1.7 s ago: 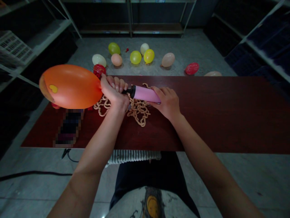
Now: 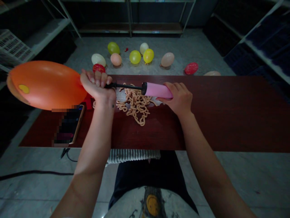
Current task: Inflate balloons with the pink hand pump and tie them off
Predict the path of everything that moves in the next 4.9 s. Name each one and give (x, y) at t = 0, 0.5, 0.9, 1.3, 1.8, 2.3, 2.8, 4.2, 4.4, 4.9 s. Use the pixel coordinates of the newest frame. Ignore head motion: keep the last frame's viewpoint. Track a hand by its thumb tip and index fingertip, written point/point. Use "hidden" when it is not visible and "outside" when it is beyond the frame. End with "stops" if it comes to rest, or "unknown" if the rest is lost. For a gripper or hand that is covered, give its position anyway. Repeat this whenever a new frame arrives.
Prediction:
orange balloon: (46, 85) (66, 83) (65, 81) (59, 86) (40, 87) (47, 80) (65, 83) (47, 86) (47, 85) (56, 81)
pink hand pump: (152, 90) (141, 93) (141, 92) (148, 90) (156, 88) (148, 92) (142, 92) (153, 89) (150, 90) (141, 92)
left hand: (84, 68)/(91, 81) (99, 66)/(111, 85) (103, 69)/(109, 85) (95, 67)/(99, 84) (81, 70)/(84, 82) (89, 68)/(96, 83) (97, 65)/(111, 84) (79, 70)/(87, 81) (82, 68)/(91, 82) (95, 66)/(108, 84)
right hand: (156, 98)/(164, 84) (144, 103)/(153, 88) (146, 101)/(153, 87) (154, 97)/(160, 83) (161, 95)/(169, 81) (152, 100)/(161, 88) (146, 101)/(154, 87) (159, 99)/(166, 85) (155, 100)/(162, 86) (145, 102)/(152, 88)

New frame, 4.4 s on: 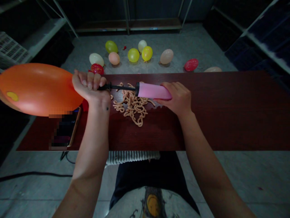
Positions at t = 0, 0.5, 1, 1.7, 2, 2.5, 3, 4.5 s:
orange balloon: (39, 90) (47, 85) (41, 88) (34, 96) (35, 93) (47, 85) (44, 89) (40, 85)
pink hand pump: (147, 90) (138, 93) (139, 90) (148, 86) (143, 89) (137, 92) (136, 90) (138, 92)
left hand: (76, 70)/(85, 84) (88, 68)/(103, 85) (83, 70)/(93, 85) (74, 74)/(78, 86) (74, 72)/(81, 85) (91, 67)/(103, 85) (88, 66)/(97, 86) (87, 71)/(96, 86)
right hand: (152, 100)/(160, 86) (143, 102)/(150, 88) (147, 99)/(152, 83) (156, 93)/(162, 78) (150, 97)/(157, 81) (142, 102)/(149, 87) (145, 99)/(148, 82) (145, 103)/(151, 87)

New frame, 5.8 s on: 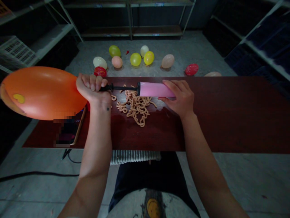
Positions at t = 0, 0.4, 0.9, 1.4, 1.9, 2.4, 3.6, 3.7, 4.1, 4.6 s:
orange balloon: (42, 93) (50, 90) (58, 91) (49, 94) (45, 95) (55, 88) (53, 94) (53, 94) (50, 93) (59, 90)
pink hand pump: (149, 90) (144, 93) (139, 92) (144, 90) (143, 91) (140, 94) (140, 91) (140, 91) (141, 94) (139, 94)
left hand: (84, 73)/(88, 86) (88, 72)/(96, 86) (94, 72)/(104, 86) (90, 73)/(94, 87) (85, 75)/(90, 87) (94, 71)/(105, 88) (89, 74)/(97, 88) (88, 73)/(97, 88) (89, 73)/(98, 88) (90, 72)/(105, 88)
right hand: (158, 98)/(163, 82) (151, 102)/(156, 87) (147, 101)/(150, 85) (154, 99)/(158, 82) (152, 101)/(156, 85) (147, 104)/(151, 87) (151, 100)/(153, 83) (151, 100)/(154, 83) (149, 103)/(153, 87) (148, 102)/(151, 87)

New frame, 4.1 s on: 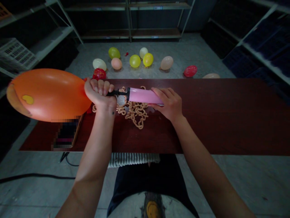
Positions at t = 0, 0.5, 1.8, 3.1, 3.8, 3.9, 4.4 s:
orange balloon: (48, 95) (57, 93) (47, 99) (49, 100) (57, 89) (59, 90) (48, 98)
pink hand pump: (140, 96) (138, 96) (142, 95) (148, 92) (137, 98) (137, 97) (139, 94)
left hand: (88, 76)/(97, 90) (89, 74)/(104, 90) (80, 76)/(92, 90) (87, 77)/(93, 92) (96, 77)/(102, 91) (98, 77)/(103, 91) (83, 76)/(95, 90)
right hand: (147, 105)/(151, 89) (147, 104)/(149, 89) (150, 103)/(154, 87) (157, 99)/(160, 84) (145, 106)/(149, 93) (144, 106)/(149, 93) (149, 101)/(151, 86)

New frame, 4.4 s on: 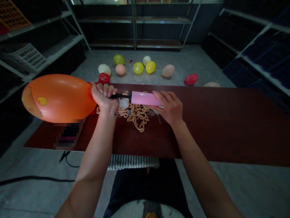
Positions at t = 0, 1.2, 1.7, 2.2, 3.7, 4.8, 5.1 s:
orange balloon: (58, 99) (64, 89) (50, 97) (50, 100) (52, 98) (64, 96) (59, 98)
pink hand pump: (141, 98) (140, 103) (144, 99) (148, 98) (146, 98) (140, 102) (141, 99)
left hand: (91, 80)/(101, 93) (105, 78)/(109, 94) (93, 78)/(98, 93) (84, 80)/(89, 93) (93, 82)/(93, 94) (106, 83)/(107, 96) (99, 81)/(102, 95)
right hand: (151, 106)/(153, 92) (145, 110)/(148, 99) (153, 105)/(155, 94) (157, 103)/(159, 93) (156, 104)/(159, 91) (147, 109)/(149, 95) (150, 107)/(152, 93)

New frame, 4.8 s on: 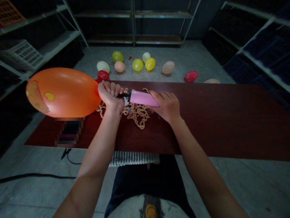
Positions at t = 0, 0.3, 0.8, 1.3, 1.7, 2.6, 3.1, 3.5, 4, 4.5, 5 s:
orange balloon: (63, 93) (58, 94) (62, 95) (65, 93) (56, 94) (63, 94) (59, 93) (50, 98) (53, 97) (64, 90) (55, 93)
left hand: (106, 79)/(107, 92) (99, 77)/(102, 91) (101, 80)/(103, 91) (104, 79)/(109, 92) (96, 78)/(103, 89) (102, 78)/(108, 92) (102, 78)/(107, 92) (93, 77)/(96, 91) (94, 80)/(97, 92) (103, 77)/(110, 92) (98, 76)/(101, 91)
right hand: (147, 105)/(150, 92) (150, 103)/(152, 89) (151, 104)/(152, 91) (146, 107)/(150, 93) (151, 104)/(153, 89) (149, 106)/(151, 93) (146, 107)/(149, 93) (152, 103)/(155, 89) (152, 105)/(155, 92) (147, 109)/(149, 95) (150, 105)/(151, 91)

